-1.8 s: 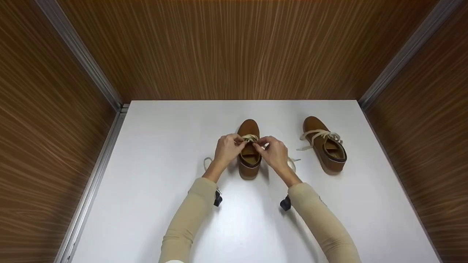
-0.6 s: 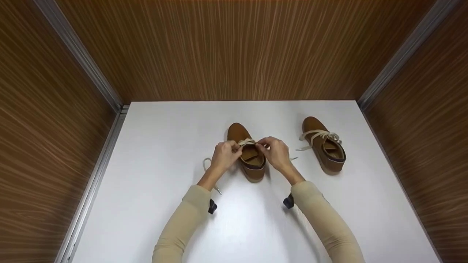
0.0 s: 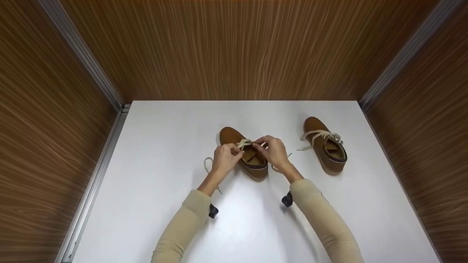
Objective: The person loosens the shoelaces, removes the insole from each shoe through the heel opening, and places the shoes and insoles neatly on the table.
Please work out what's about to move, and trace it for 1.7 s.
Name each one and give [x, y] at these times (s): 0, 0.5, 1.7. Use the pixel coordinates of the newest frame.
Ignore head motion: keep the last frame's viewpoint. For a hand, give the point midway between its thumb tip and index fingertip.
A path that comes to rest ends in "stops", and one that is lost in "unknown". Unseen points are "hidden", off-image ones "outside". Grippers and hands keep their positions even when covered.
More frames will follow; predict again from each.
right hand: [258, 143] [265, 149] [267, 149]

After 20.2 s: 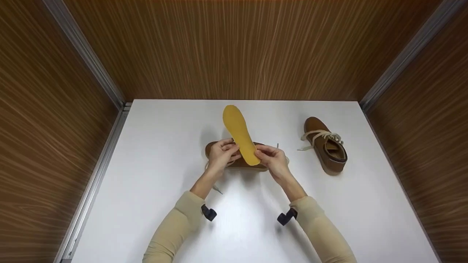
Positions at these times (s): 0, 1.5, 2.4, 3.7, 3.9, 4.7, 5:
yellow insole: [241, 134] [225, 139] [185, 143] [149, 163] stops
left hand: [241, 141] [223, 146] [182, 150] [145, 167] [144, 167] [154, 163] [158, 166]
right hand: [258, 148] [237, 158] [254, 150] [253, 152] stops

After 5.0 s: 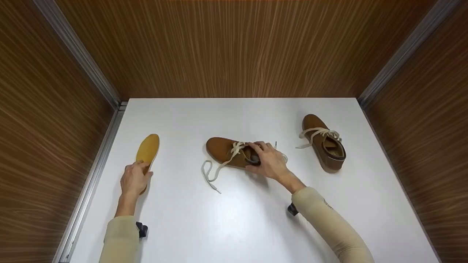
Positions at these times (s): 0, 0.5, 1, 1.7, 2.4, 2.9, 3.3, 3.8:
brown leather shoe with cream laces: [238, 154] [242, 153] [247, 151] [254, 149] [262, 148] [267, 148] [273, 147] [277, 146]
right hand: [251, 153] [253, 153] [259, 152] [266, 151] [274, 151] [280, 151] [285, 150] [288, 149]

